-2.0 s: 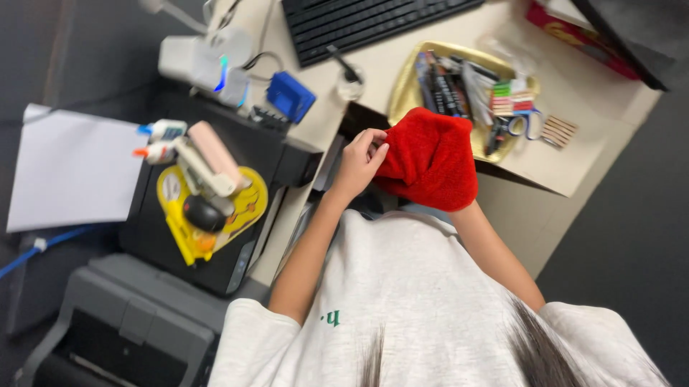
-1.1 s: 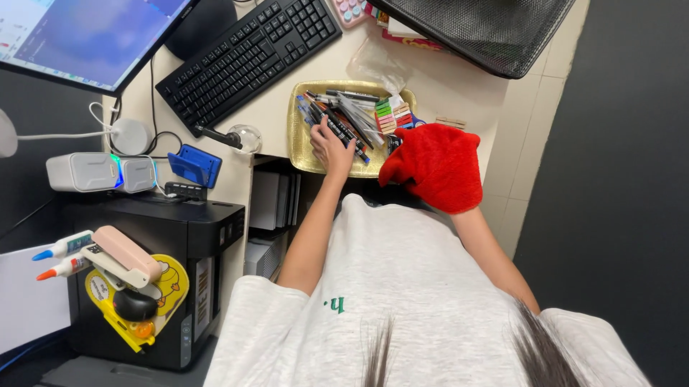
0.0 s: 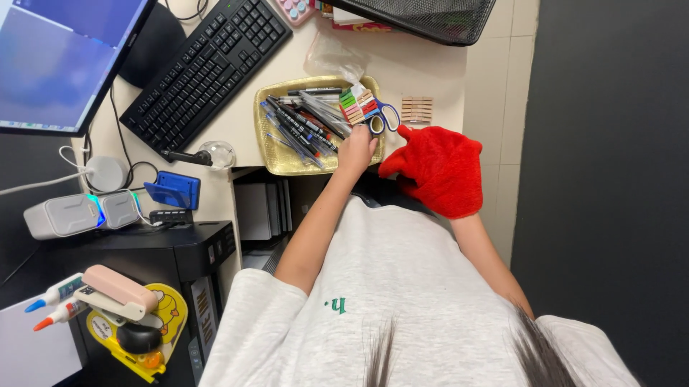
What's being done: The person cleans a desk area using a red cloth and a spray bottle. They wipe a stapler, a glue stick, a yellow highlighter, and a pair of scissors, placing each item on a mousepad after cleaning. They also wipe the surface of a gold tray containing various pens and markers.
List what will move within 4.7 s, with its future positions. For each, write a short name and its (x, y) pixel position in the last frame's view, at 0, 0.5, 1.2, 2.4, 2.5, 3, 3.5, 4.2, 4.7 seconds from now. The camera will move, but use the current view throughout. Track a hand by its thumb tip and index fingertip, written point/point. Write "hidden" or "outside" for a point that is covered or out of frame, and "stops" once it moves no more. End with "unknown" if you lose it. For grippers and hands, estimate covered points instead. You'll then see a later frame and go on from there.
red cloth: (438, 170) (443, 167) (407, 179) (248, 281) (228, 310) (229, 317) (194, 319) (171, 351) (176, 367)
blue-handled scissors: (379, 116) (377, 123) (382, 165) (219, 271) (197, 279) (193, 302) (171, 325) outside outside
left hand: (377, 142)/(367, 134) (378, 138)/(392, 118) (382, 189)/(368, 165) (216, 299)/(221, 294) (199, 307)/(201, 302) (192, 325)/(196, 313) (202, 350)/(190, 343) outside/(122, 386) outside
right hand: (403, 178)/(388, 170) (414, 174)/(396, 171) (380, 168)/(377, 150) (231, 279)/(224, 266) (218, 313)/(210, 287) (216, 317)/(213, 312) (183, 321)/(179, 313) (169, 356)/(163, 354) (161, 364)/(157, 362)

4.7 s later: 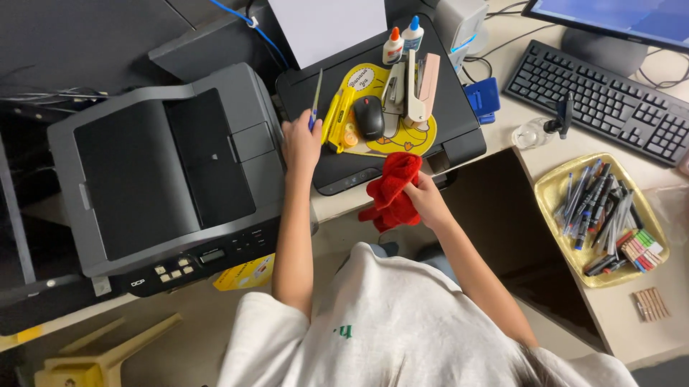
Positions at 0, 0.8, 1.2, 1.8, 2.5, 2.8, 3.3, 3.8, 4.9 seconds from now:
red cloth: (394, 191) (447, 184) (509, 232) (616, 337) outside outside outside outside outside
pack of colorful clothespins: (643, 250) (643, 250) (643, 250) (643, 250) (643, 250) (643, 250) (630, 281) (626, 276) (687, 302)
left hand: (319, 120)/(312, 111) (399, 133)/(401, 124) (503, 209)/(503, 196) (554, 264)/(553, 258) (589, 235)/(592, 231) (585, 229)/(592, 230) (593, 280)/(627, 259) (586, 274)/(621, 252) (632, 270)/(648, 262)
right hand: (399, 178)/(392, 172) (429, 180)/(428, 162) (491, 210)/(507, 199) (588, 301)/(616, 290) outside outside outside outside outside

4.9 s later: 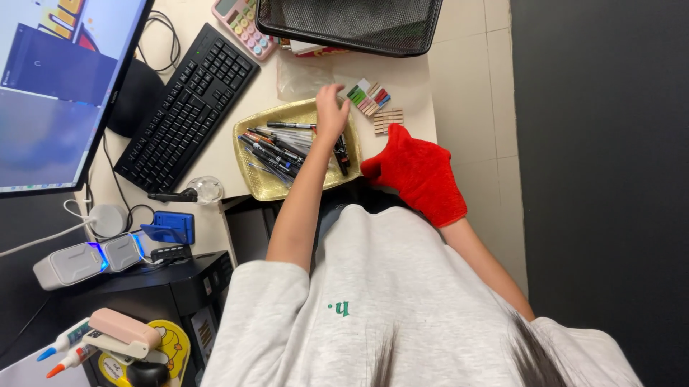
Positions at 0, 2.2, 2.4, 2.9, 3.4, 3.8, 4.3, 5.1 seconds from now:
red cloth: (418, 174) (387, 191) (384, 196) (402, 187) (395, 176) (402, 171) (404, 182) (399, 186)
bunch of black markers: (341, 155) (356, 153) (358, 164) (332, 127) (369, 167) (371, 163) (373, 155) (334, 151)
left hand: (350, 103)/(343, 87) (355, 140)/(359, 143) (346, 135)/(348, 138) (347, 142)/(333, 129) (383, 176)/(375, 166) (385, 166)/(380, 162) (389, 155)/(381, 150) (339, 140)/(338, 146)
right hand: (365, 171)/(394, 142) (360, 196)/(356, 173) (359, 204)/(356, 175) (372, 195)/(365, 177) (370, 159)/(364, 159) (369, 178)/(370, 168) (376, 184)/(371, 168) (378, 206)/(369, 178)

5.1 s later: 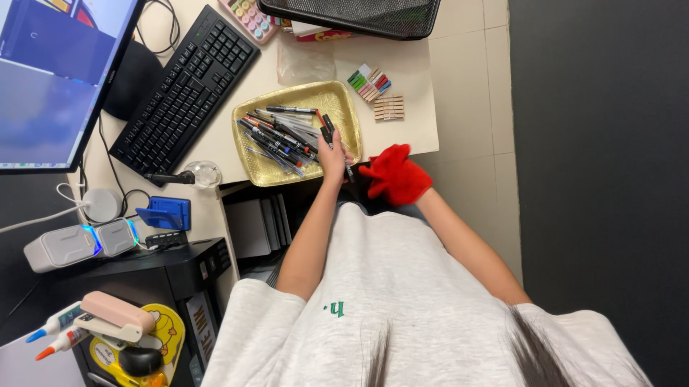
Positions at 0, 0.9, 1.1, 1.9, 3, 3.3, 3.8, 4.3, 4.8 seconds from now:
red cloth: (396, 175) (404, 148) (408, 143) (395, 168) (403, 158) (395, 151) (364, 177) (362, 195) (356, 193)
bunch of black markers: (332, 141) (385, 167) (390, 169) (366, 141) (313, 78) (326, 90) stops
black marker: hidden hidden hidden hidden hidden hidden (284, 156) (291, 162) (337, 177)
left hand: (336, 131)/(336, 138) (399, 169)/(393, 168) (406, 175)/(398, 170) (381, 134)/(373, 140) (326, 77)/(333, 66) (323, 101)/(319, 83) (306, 165)/(289, 163) (298, 162)/(289, 166) (349, 183)/(343, 173)
right hand: (376, 196)/(367, 167) (378, 164)/(379, 143) (376, 147)/(378, 137) (386, 139)/(373, 147) (355, 160)/(355, 145) (351, 167)/(357, 148) (335, 182)/(321, 172) (334, 208)/(326, 197) (335, 197)/(340, 176)

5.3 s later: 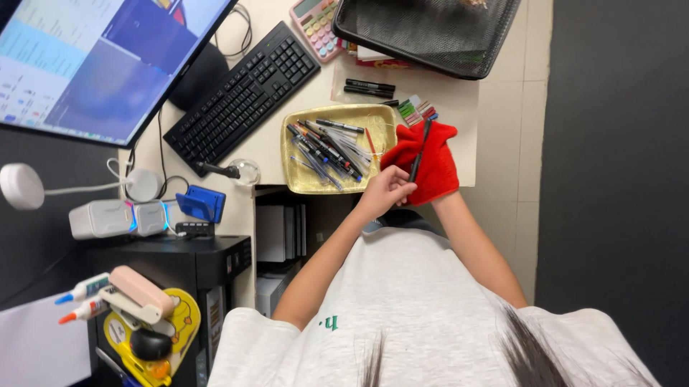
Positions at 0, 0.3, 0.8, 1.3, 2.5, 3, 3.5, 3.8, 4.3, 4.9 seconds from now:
red cloth: (426, 161) (420, 163) (411, 166) (414, 156) (406, 153) (408, 153) (403, 164) (395, 174) (413, 162) (410, 154)
black marker: (420, 152) (415, 127) (375, 79) (378, 92) (383, 91) (383, 91) (383, 91) (383, 91) hidden hidden
black marker with blue end: hidden hidden hidden (360, 142) (388, 154) (404, 118) (394, 104) (385, 60) (397, 54) (397, 54)
black marker with red end: hidden hidden hidden hidden hidden hidden hidden hidden (367, 134) (352, 123)
left hand: (414, 187)/(407, 182) (402, 162)/(396, 167) (382, 83)/(381, 83) (360, 102)/(360, 93) (394, 166)/(386, 140) (396, 169)/(388, 166) (384, 135)/(380, 129) (370, 89)/(369, 88) (352, 112)/(345, 107) (347, 124)/(339, 132)
right hand: (396, 178)/(404, 161) (392, 174)/(393, 159) (389, 166)/(395, 163) (390, 160)/(394, 156) (401, 115)/(383, 133) (411, 115)/(390, 122) (369, 177)/(375, 151) (378, 174)/(382, 165) (418, 129)/(396, 143) (419, 116)/(399, 132)

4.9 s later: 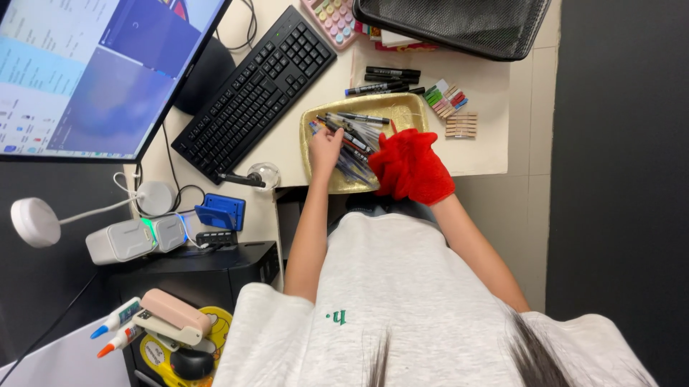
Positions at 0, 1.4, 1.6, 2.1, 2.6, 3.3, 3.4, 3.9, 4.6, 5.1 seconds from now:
red cloth: (410, 167) (414, 164) (408, 168) (395, 181) (413, 173) (418, 164) (412, 165) (416, 161) (418, 158) (415, 163)
black marker with red end: (347, 137) (412, 144) (400, 143) (370, 127) (379, 87) stops
black marker: hidden hidden hidden hidden (356, 162) (359, 148) (371, 148) (401, 143) (404, 162) hidden
left hand: (344, 131)/(336, 140) (389, 148)/(386, 145) (393, 142)/(389, 136) (361, 101)/(367, 99) (360, 94)/(358, 86) (365, 144)/(357, 151) (377, 154)/(369, 154) (401, 177)/(396, 178) (408, 183)/(407, 176) (394, 164)/(392, 169)
right hand: (417, 126)/(396, 144) (390, 148)/(382, 150) (381, 154)/(381, 136) (379, 183)/(384, 159) (396, 175)/(397, 170) (392, 159)/(400, 138) (397, 152)/(402, 133) (413, 131)/(405, 131) (404, 154)/(401, 144) (396, 161)/(392, 156)

